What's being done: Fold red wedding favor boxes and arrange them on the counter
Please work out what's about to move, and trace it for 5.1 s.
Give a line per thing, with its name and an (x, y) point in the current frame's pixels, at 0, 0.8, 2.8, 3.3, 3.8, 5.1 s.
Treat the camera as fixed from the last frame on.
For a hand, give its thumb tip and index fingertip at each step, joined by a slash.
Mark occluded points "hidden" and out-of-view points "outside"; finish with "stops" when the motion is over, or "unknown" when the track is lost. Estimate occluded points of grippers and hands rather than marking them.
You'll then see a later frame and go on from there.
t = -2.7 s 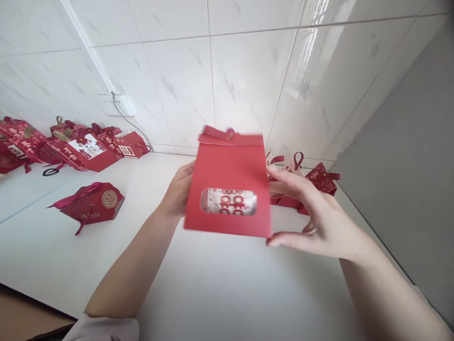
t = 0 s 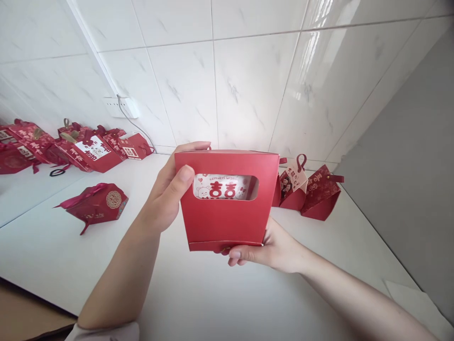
red gift bag with oval window: (227, 199) (240, 188) (232, 186) (190, 182) hidden (241, 216)
left hand: (191, 164)/(208, 147) (220, 201)/(221, 159) (217, 166)/(224, 165) (203, 159)/(222, 169) unknown
right hand: (233, 258)/(220, 239) (281, 182)/(283, 182) (263, 209)/(256, 169) (266, 203)/(260, 177) (265, 196)/(263, 182) (247, 207)/(247, 203)

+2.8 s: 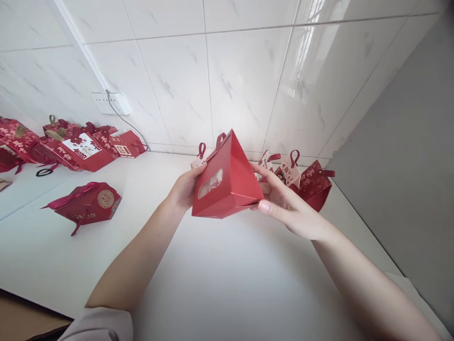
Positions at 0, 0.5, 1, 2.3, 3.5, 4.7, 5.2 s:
red gift bag with oval window: (226, 182) (184, 179) hidden (236, 212) (239, 217) stops
left hand: (211, 162)/(218, 161) (196, 156)/(216, 165) unknown
right hand: (256, 204)/(249, 165) (259, 197)/(253, 173) (258, 191)/(256, 177) (241, 202)/(241, 198) (259, 207)/(249, 194) (254, 197)/(246, 186) (250, 199)/(246, 197)

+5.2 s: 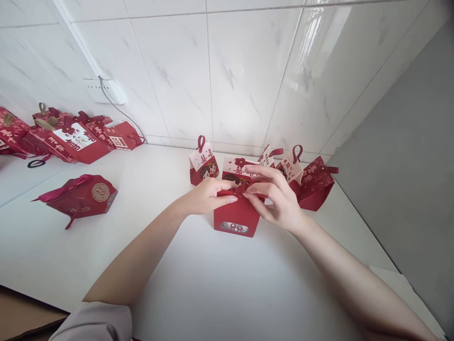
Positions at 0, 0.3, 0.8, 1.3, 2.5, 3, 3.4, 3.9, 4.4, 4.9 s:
red and white triangular favor box: (204, 166) (204, 166) (204, 166) (204, 166) (204, 166) (208, 167) (213, 155) (209, 151) (212, 155) (215, 150)
red and white triangular box with cartoon couple: (236, 170) (236, 170) (236, 170) (236, 170) (236, 170) (235, 172) (232, 155) (232, 149) (232, 156) (238, 149)
red and white triangular favor box: (266, 159) (266, 159) (266, 159) (266, 159) (266, 159) (259, 174) (253, 158) (254, 150) (257, 152) (257, 152)
red and cream triangular favor box: (291, 174) (291, 174) (291, 174) (291, 174) (291, 174) (284, 176) (274, 156) (281, 146) stops
dark red triangular favor box: (315, 185) (315, 185) (315, 185) (315, 185) (315, 185) (305, 180) (290, 160) (292, 157) stops
left hand: (238, 198)/(238, 200) (236, 197)/(231, 202) (238, 198)/(224, 202) (243, 201)/(240, 199) (211, 169)/(208, 152) (219, 186)/(196, 161) (222, 166)/(205, 151) (217, 163)/(207, 160) (215, 168)/(206, 160) (222, 157)/(210, 149)
right hand: (250, 196)/(246, 194) (244, 199)/(232, 195) (247, 196)/(232, 198) (255, 191)/(243, 177) (275, 175)/(273, 152) (288, 192)/(312, 175) (275, 173)/(291, 162) (259, 159)/(259, 145) (236, 143)/(231, 130) (236, 168)/(229, 165)

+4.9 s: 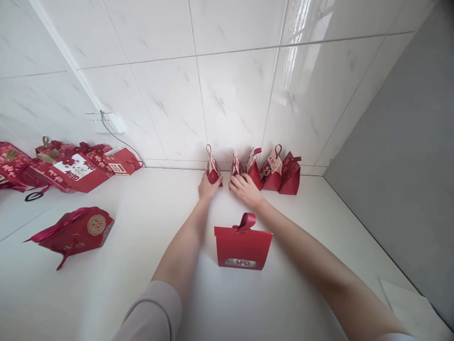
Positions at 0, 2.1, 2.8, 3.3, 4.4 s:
red hexagonal box with ribbon bow: (77, 231) (118, 214) (215, 211) (198, 181) (211, 178)
red and white triangular favor box: (214, 171) (224, 171) stops
left hand: (222, 177)/(209, 170) (133, 213)/(112, 201) (207, 226)/(218, 191) (204, 190)/(189, 174) (243, 237)/(241, 227)
right hand: (236, 188)/(229, 185) (284, 185)/(302, 178) (285, 185)/(301, 177) (284, 184)/(299, 176) (289, 186)/(302, 179)

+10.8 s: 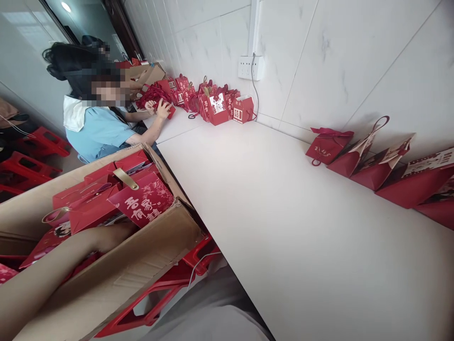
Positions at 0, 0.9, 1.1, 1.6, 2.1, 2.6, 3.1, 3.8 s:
red hexagonal box with ribbon bow: (326, 148) (326, 148) (326, 148) (329, 134) (330, 128) (304, 166) (350, 199) (332, 220)

